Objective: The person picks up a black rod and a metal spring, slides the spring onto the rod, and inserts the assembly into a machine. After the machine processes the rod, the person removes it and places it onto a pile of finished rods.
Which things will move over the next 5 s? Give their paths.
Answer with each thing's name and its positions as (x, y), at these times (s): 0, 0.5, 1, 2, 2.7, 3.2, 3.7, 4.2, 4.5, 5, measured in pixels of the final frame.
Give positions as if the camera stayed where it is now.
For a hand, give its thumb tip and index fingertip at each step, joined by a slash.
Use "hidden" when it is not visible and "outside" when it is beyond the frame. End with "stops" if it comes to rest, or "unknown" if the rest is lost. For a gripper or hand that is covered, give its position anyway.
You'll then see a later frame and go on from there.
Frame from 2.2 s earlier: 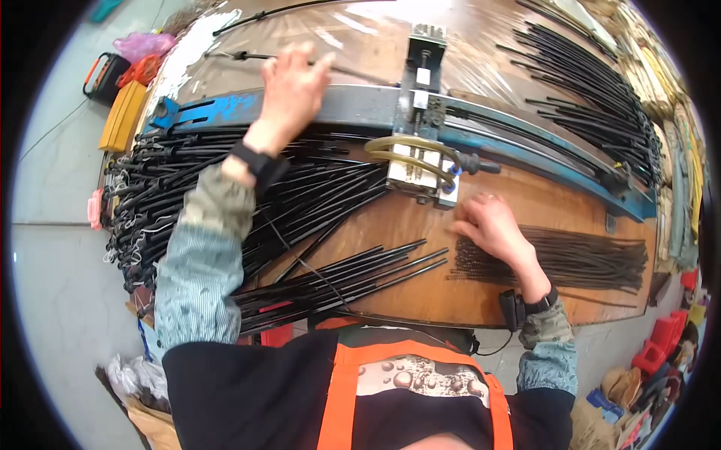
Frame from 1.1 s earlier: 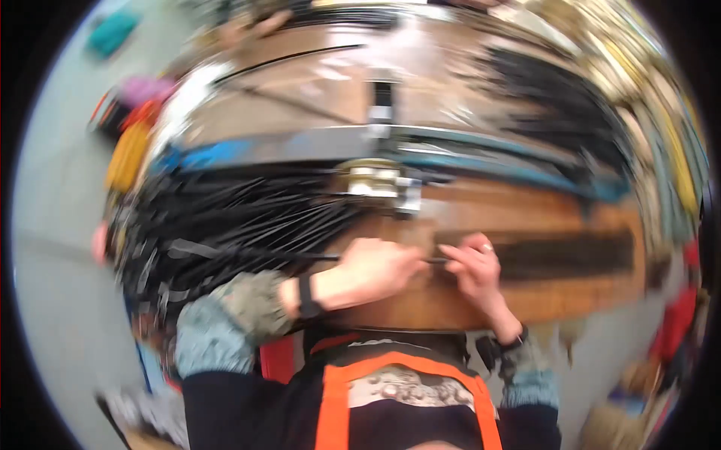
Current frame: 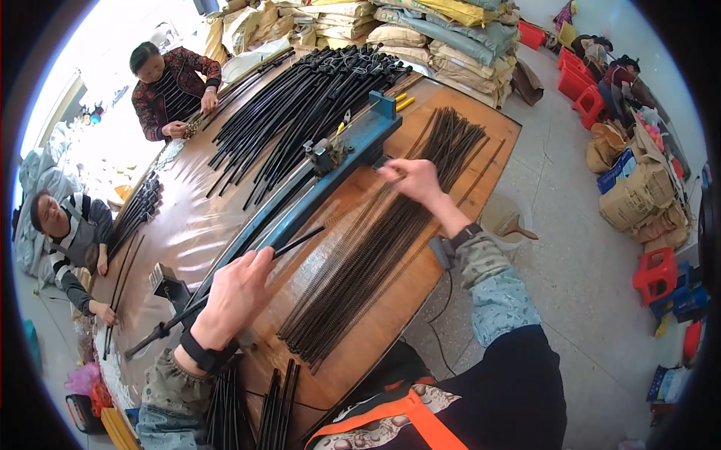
black rod: (220, 292) (219, 297) (224, 310) (198, 333) (145, 360) (157, 390) (166, 391) (186, 329) (188, 328) (180, 341)
long metal spring: (389, 186) (385, 187) (375, 202) (285, 264) (172, 275) (128, 309) (175, 303) (220, 267) (223, 268) hidden
left hand: (269, 274)/(274, 250) (260, 283)/(260, 259) (264, 293)/(266, 266) (208, 338)/(209, 313) (132, 372)/(124, 361) (136, 402)/(126, 391) (150, 387)/(143, 378) (178, 331)/(174, 334) stops
right hand: (374, 179)/(376, 170) (390, 173)/(393, 175) (363, 185)/(364, 183) (274, 278)/(269, 267) (223, 274)/(221, 271) (168, 317)/(169, 312) (203, 274)/(202, 272) (249, 227)/(252, 222) (252, 228)/(254, 224) (259, 295)/(244, 287)

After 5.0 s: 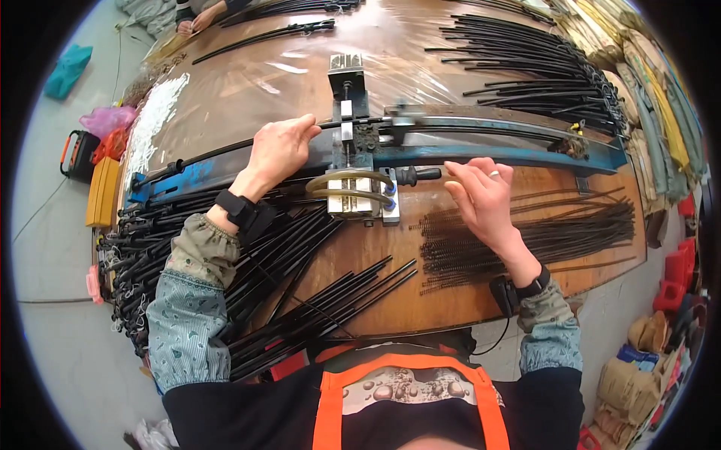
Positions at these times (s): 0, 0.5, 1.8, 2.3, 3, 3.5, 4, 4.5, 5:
black rod: (254, 141) (264, 127) (252, 49) stops
black rod: hidden hidden (204, 219) (310, 262) (313, 269) (418, 155) (403, 132) (325, 158) (281, 206)
long metal spring: hidden hidden hidden (524, 246) (522, 241) (564, 206) (538, 199) (488, 176) (462, 200)
left hand: (315, 130)/(304, 133) (313, 120)/(308, 120) (241, 213)/(242, 201) (394, 266)/(410, 251) (386, 268)/(396, 257) (452, 177)/(478, 166) (437, 160)/(471, 150) (362, 165)/(405, 142) (323, 205)/(356, 177)
right hand: (452, 184)/(450, 165) (425, 207)/(424, 200) (437, 222)/(444, 221) (426, 263)/(427, 251) (432, 271)/(424, 245) (551, 194)/(575, 175) (523, 199)/(535, 182) (493, 190)/(496, 179) (456, 209)/(459, 194)

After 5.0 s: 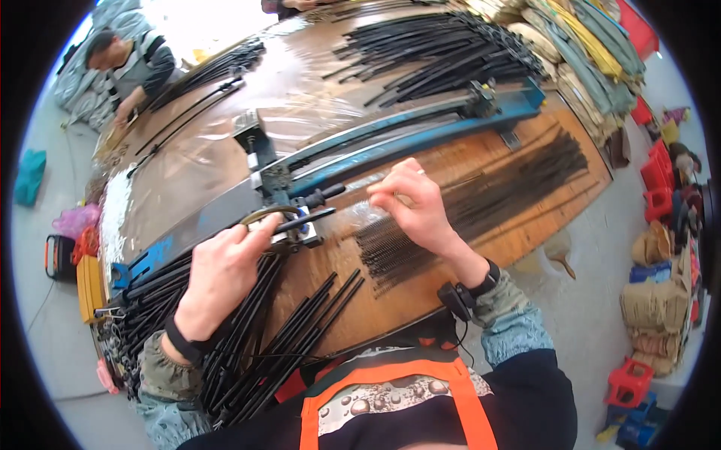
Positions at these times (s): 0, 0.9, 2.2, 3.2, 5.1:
black rod: (220, 256) (127, 246) (190, 217) (191, 214) hidden
long metal spring: (366, 200) (212, 110) (336, 145) hidden hidden
left hand: (253, 246)/(269, 215) (141, 234)/(135, 214) (244, 187)/(238, 189) (244, 184)/(238, 190) (314, 294)/(302, 296)
right hand: (366, 210)/(362, 196) (256, 160)/(256, 160) (381, 122)/(388, 120) (343, 199)/(344, 190) (367, 289)/(368, 269)

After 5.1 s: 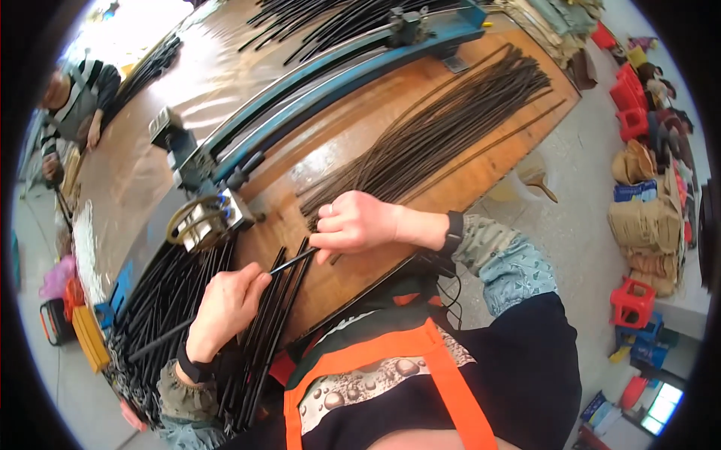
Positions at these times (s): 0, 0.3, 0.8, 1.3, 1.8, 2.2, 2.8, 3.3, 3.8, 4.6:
black rod: (220, 304) (211, 267) (228, 175) (248, 164) (184, 177) (161, 232) (169, 275) (185, 289) (105, 267) (114, 311)
long metal spring: (400, 157) (399, 129) (411, 96) (443, 107) (360, 101) (303, 137) (279, 179) (295, 185) (190, 98) (122, 173)
left hand: (267, 276)/(255, 282) (260, 237)/(260, 220) (261, 158)/(281, 123) (290, 156)/(304, 133) (210, 168)/(218, 141) (186, 217)/(189, 188) (194, 258)/(190, 243) (211, 270)/(215, 248) (108, 246)/(99, 234) (112, 295)/(105, 287)
right hand: (321, 257)/(317, 236) (354, 187)/(352, 103) (381, 122)/(379, 90) (414, 89)/(419, 77) (357, 103)/(356, 103) (309, 138)/(310, 141) (278, 168)/(280, 162) (279, 208)/(262, 190) (285, 106)/(276, 95) (168, 177)/(167, 169)

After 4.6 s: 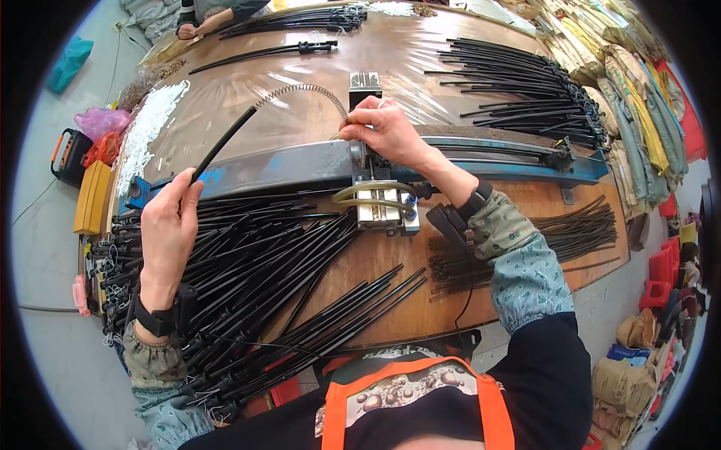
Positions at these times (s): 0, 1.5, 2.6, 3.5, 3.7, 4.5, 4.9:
black rod: (175, 200) (263, 153) (259, 122) stops
black rod: hidden hidden hidden (292, 325) (291, 331) (420, 174) (387, 157)
long metal spring: (310, 88) (445, 145) hidden hidden hidden hidden hidden
long metal spring: hidden hidden hidden (490, 249) (493, 244) (529, 214) (513, 196)
left hand: (196, 185)/(191, 171) (339, 146)/(332, 145) (304, 189)/(295, 184) (355, 286)/(349, 290) (365, 294)/(358, 295) (436, 184)/(457, 175) (410, 173)/(434, 159)
right hand: (342, 132)/(343, 124) (482, 157)/(480, 143) (429, 222)/(431, 211) (415, 251)/(408, 241) (425, 250)/(415, 241) (504, 195)/(514, 168) (481, 196)/(494, 166)

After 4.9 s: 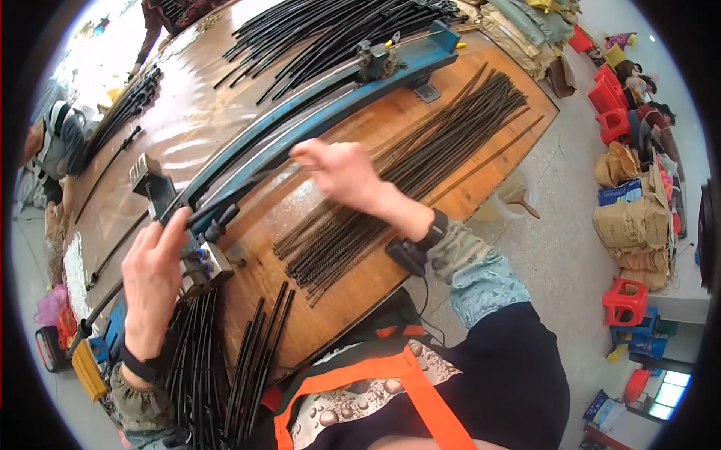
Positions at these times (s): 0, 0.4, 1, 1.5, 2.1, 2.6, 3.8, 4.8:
black rod: (152, 250) (156, 289) (94, 306) (109, 344) (117, 304) (124, 285) (114, 262) (110, 302)
long metal spring: (315, 157) (267, 212) (150, 164) (104, 223) (206, 168) (223, 168) hidden hidden
left hand: (185, 237)/(190, 210) (173, 280)/(175, 248) (97, 303)/(88, 292) (107, 340)/(100, 333) (141, 265)/(135, 258) (158, 235)/(155, 241) (132, 239)/(128, 241) (252, 323)/(244, 325)
right hand: (290, 179)/(277, 144) (245, 226)/(224, 204) (218, 179)/(212, 174) (146, 228)/(147, 222) (252, 131)/(251, 129) (265, 125)/(271, 122) (284, 244)/(288, 230) (283, 244)/(296, 239)

